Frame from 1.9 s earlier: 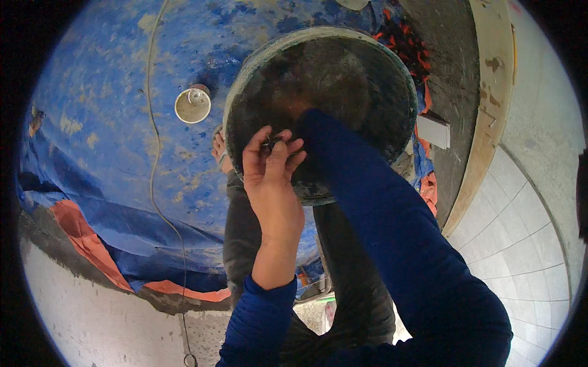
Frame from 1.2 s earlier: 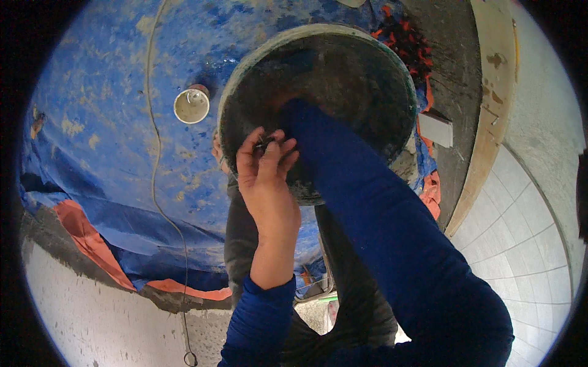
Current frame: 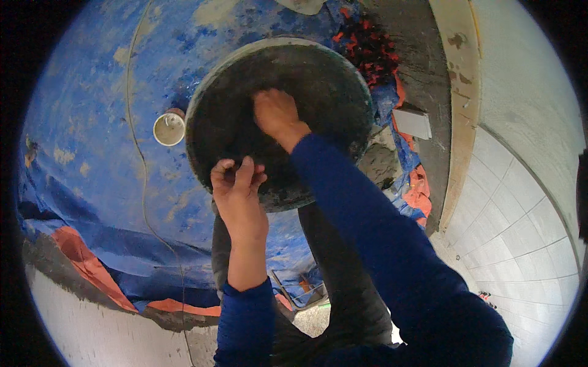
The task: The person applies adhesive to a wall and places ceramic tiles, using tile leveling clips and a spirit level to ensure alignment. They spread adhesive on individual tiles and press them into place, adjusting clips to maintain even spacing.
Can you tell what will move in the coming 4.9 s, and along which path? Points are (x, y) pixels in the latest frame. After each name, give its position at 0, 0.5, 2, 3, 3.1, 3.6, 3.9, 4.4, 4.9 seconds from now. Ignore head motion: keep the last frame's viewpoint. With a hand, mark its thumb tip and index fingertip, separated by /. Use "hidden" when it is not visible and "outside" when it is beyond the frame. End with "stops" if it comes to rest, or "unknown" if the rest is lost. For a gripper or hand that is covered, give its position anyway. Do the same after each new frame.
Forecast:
black and orange tile leveling clip: hidden hidden (381, 93) hidden hidden (443, 339) (454, 326) (475, 314) (482, 312)
small bunch of tile leveling clips: (235, 169) (258, 168) (266, 174) hidden hidden (443, 332) (457, 317) (481, 311) (486, 310)
left hand: (245, 159)/(235, 162) (243, 154)/(248, 148) (274, 169)/(270, 158) (444, 335)/(440, 327) (445, 317)/(440, 314) (446, 331)/(441, 330) (458, 318)/(455, 315) (475, 314)/(480, 311) (481, 313)/(484, 310)
right hand: (254, 112)/(258, 105) (274, 133)/(281, 102) (374, 94)/(384, 85) (427, 362)/(447, 360) (445, 347)/(459, 341) (440, 341)/(444, 338) (452, 327)/(454, 325) (472, 317)/(473, 314) (480, 313)/(481, 312)

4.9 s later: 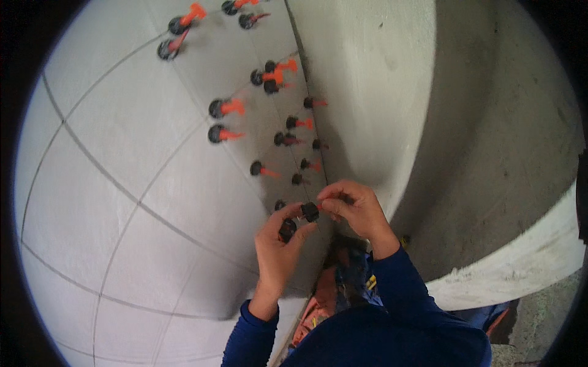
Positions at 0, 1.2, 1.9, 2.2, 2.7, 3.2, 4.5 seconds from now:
black and orange tile leveling clip: (311, 211) (286, 1) outside stops
small bunch of tile leveling clips: (288, 229) hidden hidden hidden hidden (312, 32) (300, 22)
left hand: (313, 227)/(300, 210) (172, 283)/(169, 279) (187, 292)/(181, 284) (188, 292)/(183, 285) (234, 234)/(233, 233) (284, 18)/(298, 13) (274, 4)/(285, 0)
right hand: (322, 205)/(318, 200) outside outside outside/(293, 4) outside/(300, 8) outside/(299, 9) (291, 1)/(301, 6)

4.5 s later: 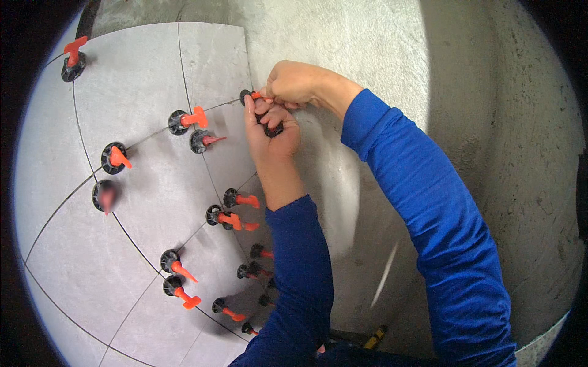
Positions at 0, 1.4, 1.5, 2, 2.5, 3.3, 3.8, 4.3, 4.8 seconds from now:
small bunch of tile leveling clips: (270, 127) (278, 129) (277, 127) (282, 124) (299, 111) (295, 113) (293, 115) (302, 139) (280, 161)
left hand: (243, 99)/(255, 96) (242, 106)/(259, 95) (244, 106)/(257, 94) (253, 94)/(266, 94) (268, 88)/(279, 86) (271, 91)/(277, 92) (268, 91)/(276, 95) (280, 112)/(295, 111) (248, 147)/(280, 135)
right hand: (263, 96)/(273, 104) (263, 95)/(274, 104) (262, 93)/(273, 103) (272, 93)/(277, 98) (262, 94)/(260, 81) (250, 95)/(262, 88) (257, 87)/(263, 85) (280, 97)/(284, 90) (315, 187)/(310, 163)

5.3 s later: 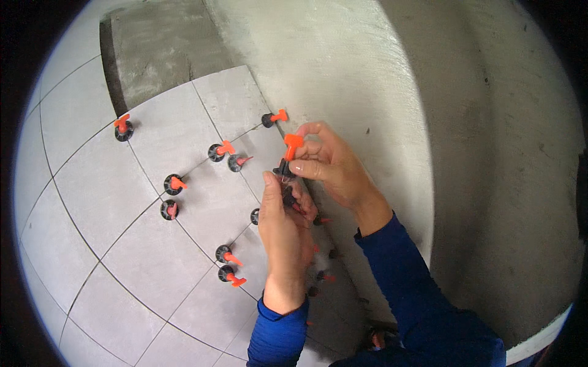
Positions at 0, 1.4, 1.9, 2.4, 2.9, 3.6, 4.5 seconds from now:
black and orange tile leveling clip: (288, 162) (254, 133) (241, 132) (242, 131) (242, 134) (234, 138) (236, 137)
small bunch of tile leveling clips: (288, 195) (127, 132) hidden hidden hidden hidden hidden
left hand: (265, 176)/(293, 179) (162, 115)/(157, 98) (193, 78)/(184, 76) (191, 81)/(177, 82) (189, 79)/(173, 75) (186, 73)/(175, 75) (189, 72)/(178, 71)
right hand: (294, 164)/(288, 142) (267, 128)/(264, 128) (252, 126)/(249, 125) (251, 127)/(248, 124) (248, 132)/(248, 128) (240, 137)/(241, 133) (246, 135)/(245, 132)

